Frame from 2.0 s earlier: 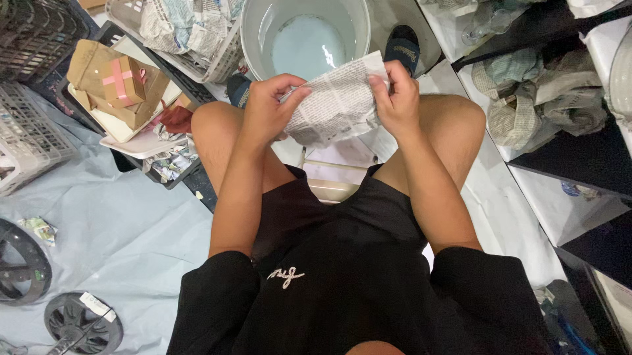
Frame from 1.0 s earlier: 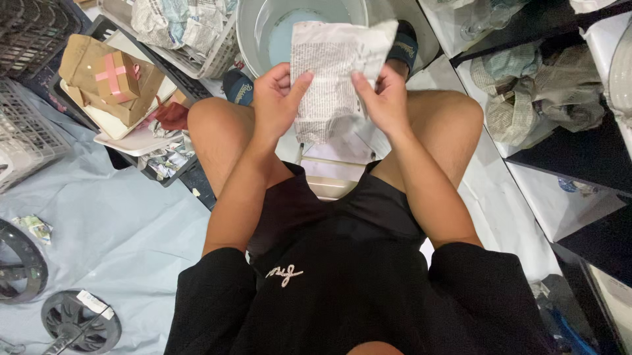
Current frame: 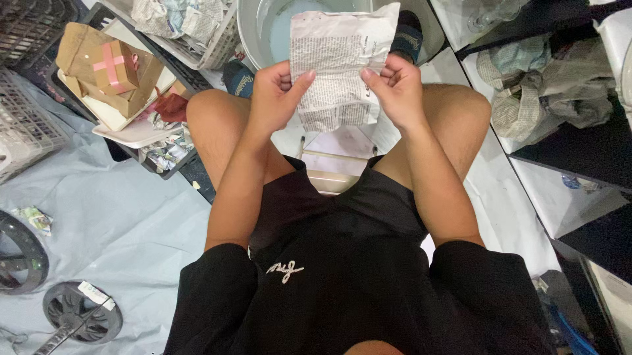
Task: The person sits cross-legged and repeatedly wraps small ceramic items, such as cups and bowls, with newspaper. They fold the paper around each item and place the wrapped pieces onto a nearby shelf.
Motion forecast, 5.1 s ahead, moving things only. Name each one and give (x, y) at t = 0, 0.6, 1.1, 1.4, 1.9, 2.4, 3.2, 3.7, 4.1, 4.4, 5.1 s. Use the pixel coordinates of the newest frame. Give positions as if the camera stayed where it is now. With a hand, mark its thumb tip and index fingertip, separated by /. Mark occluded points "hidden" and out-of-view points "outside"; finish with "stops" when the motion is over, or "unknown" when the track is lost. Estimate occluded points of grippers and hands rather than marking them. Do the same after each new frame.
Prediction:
black-and-white newspaper sheet: (338, 69) (346, 95) (339, 136) (336, 80) (335, 83) (334, 89) (340, 88) (336, 85) (340, 94) (339, 92) (348, 91)
left hand: (312, 75)/(316, 69) (300, 84)/(307, 87) (318, 115)/(331, 119) (308, 101)/(313, 66) (319, 83)/(321, 71) (306, 84)/(320, 85) (332, 83)/(327, 78) (313, 83)/(328, 80) (328, 94)/(337, 78) (337, 89)/(333, 81) (348, 101)/(347, 101)
right hand: (365, 73)/(365, 62) (388, 70)/(378, 69) (346, 138)/(351, 130) (345, 93)/(346, 89) (355, 82)/(357, 71) (350, 86)/(354, 50) (347, 91)/(344, 79) (361, 79)/(350, 82) (352, 86)/(362, 63) (351, 80)/(346, 74) (363, 77)/(353, 76)

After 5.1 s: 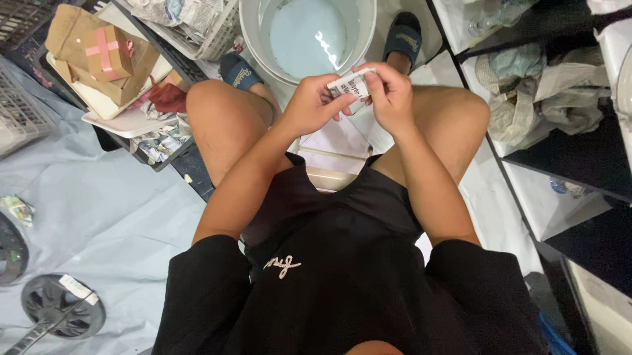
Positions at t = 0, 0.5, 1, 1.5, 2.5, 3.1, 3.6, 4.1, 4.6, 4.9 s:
black-and-white newspaper sheet: (353, 87) (390, 35) outside hidden hidden hidden hidden hidden hidden hidden
left hand: (353, 97)/(352, 97) (342, 93)/(345, 77) (326, 101)/(329, 87) (339, 91)/(343, 89) (356, 129)/(371, 114) (361, 150)/(380, 130) (360, 151)/(380, 117) (359, 154)/(381, 123) stops
right hand: (369, 73)/(359, 72) (401, 39)/(410, 26) outside (335, 5)/outside outside (564, 117)/outside (558, 127)/outside unknown

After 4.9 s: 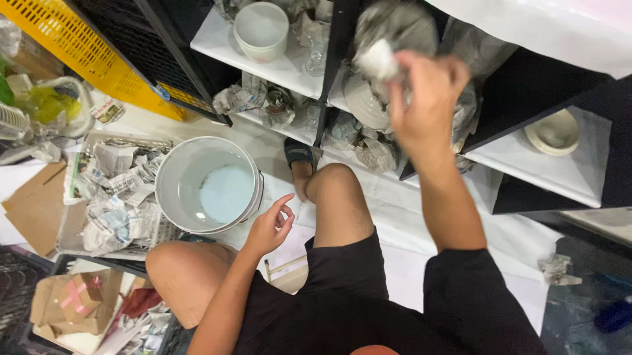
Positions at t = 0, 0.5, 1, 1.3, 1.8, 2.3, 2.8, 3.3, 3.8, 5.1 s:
newspaper sheet with blue headline: (395, 41) (245, 177) (227, 193) (233, 191) (235, 190) (234, 192) (252, 190) (269, 188) (292, 215) (313, 192)
blue and white ceramic cup: hidden hidden hidden hidden hidden hidden hidden (271, 200) (373, 83) (411, 40)
left hand: (292, 219)/(292, 194) (239, 198)/(253, 181) (210, 206)/(227, 184) (222, 202)/(230, 181) (221, 197)/(236, 181) (211, 199)/(231, 180) (226, 188)/(247, 176) (251, 189)/(265, 194) (262, 193)/(275, 189) (276, 168)/(298, 159)
right hand: (393, 80)/(397, 62) (254, 194)/(243, 191) (240, 222)/(232, 202) (240, 217)/(233, 190) (243, 206)/(243, 194) (260, 194)/(247, 190) (274, 201)/(274, 196) (289, 207)/(288, 205) (392, 107)/(391, 98) (376, 99)/(373, 66)

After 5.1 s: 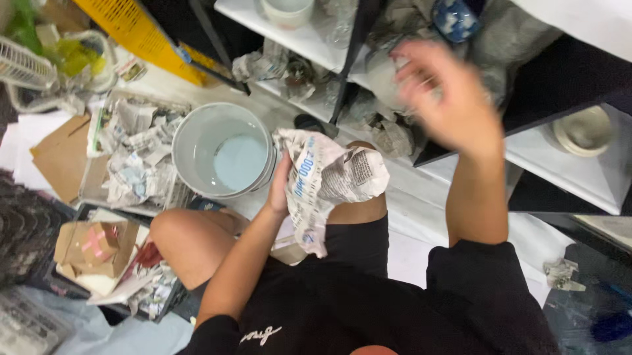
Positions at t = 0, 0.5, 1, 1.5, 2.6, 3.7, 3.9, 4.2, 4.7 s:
newspaper sheet with blue headline: (324, 182) (284, 174) (266, 162) (249, 178) (253, 148) (256, 173) (259, 157) (254, 174) (254, 188)
left hand: (286, 154)/(310, 146) (229, 165)/(268, 163) (222, 185)/(216, 172) (241, 189)/(248, 184) (228, 175)/(227, 169) (214, 177)/(210, 166) (209, 172)/(217, 162) (231, 180)/(230, 172) (218, 175)/(214, 172)
right hand: (405, 92)/(405, 52) (303, 129)/(303, 134) (295, 125)/(296, 130) (270, 182)/(254, 148) (283, 139)/(282, 138) (289, 144)/(289, 137) (288, 135)/(289, 125) (281, 152)/(276, 124) (273, 178)/(280, 177)

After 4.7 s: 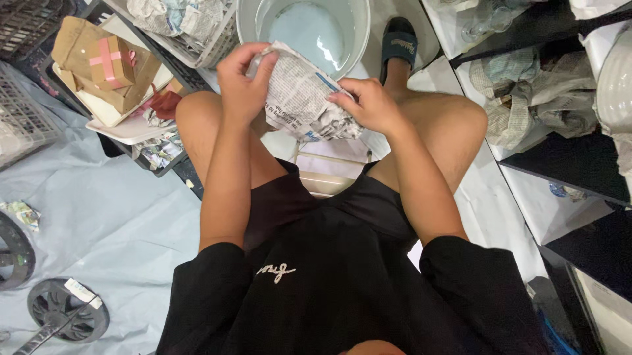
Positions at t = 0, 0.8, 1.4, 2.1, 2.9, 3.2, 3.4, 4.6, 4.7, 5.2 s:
newspaper sheet with blue headline: (306, 97) (326, 54) (335, 94) (323, 78) (313, 87) (322, 60) (331, 61) (330, 83) (328, 86) (329, 94)
left hand: (271, 56)/(267, 49) (305, 70)/(311, 67) (304, 81)/(303, 84) (296, 58)/(297, 53) (300, 69)/(297, 56) (307, 73)/(296, 37) (307, 72)/(309, 60) (302, 104)/(312, 60) (311, 105)/(318, 69) (324, 97)/(320, 93)
right hand: (333, 96)/(339, 97) (357, 66)/(352, 64) (378, 74)/(363, 80) (349, 67)/(350, 55) (339, 78)/(339, 73) (357, 58)/(356, 53) (361, 62)/(356, 53) (352, 73)/(359, 45) (344, 80)/(350, 52) (337, 81)/(341, 62)

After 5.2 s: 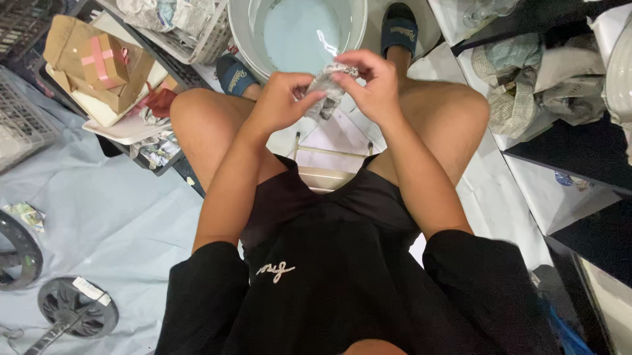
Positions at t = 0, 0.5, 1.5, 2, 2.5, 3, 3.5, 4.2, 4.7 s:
newspaper sheet with blue headline: (328, 91) (319, 73) (323, 77) (323, 77) (327, 81) (322, 78) (323, 82) outside hidden
left hand: (322, 94)/(318, 90) (310, 75)/(310, 60) (308, 71)/(311, 56) (317, 80)/(320, 65) (301, 84)/(317, 85) (318, 82)/(319, 63) (322, 82)/(324, 77) (242, 57)/(240, 32) (248, 57)/(239, 32)
right hand: (335, 78)/(339, 58) (328, 84)/(332, 70) (332, 75)/(327, 65) (331, 79)/(331, 69) (351, 67)/(335, 71) (333, 78)/(328, 65) (334, 77)/(330, 68) (305, 2)/outside (259, 42)/outside

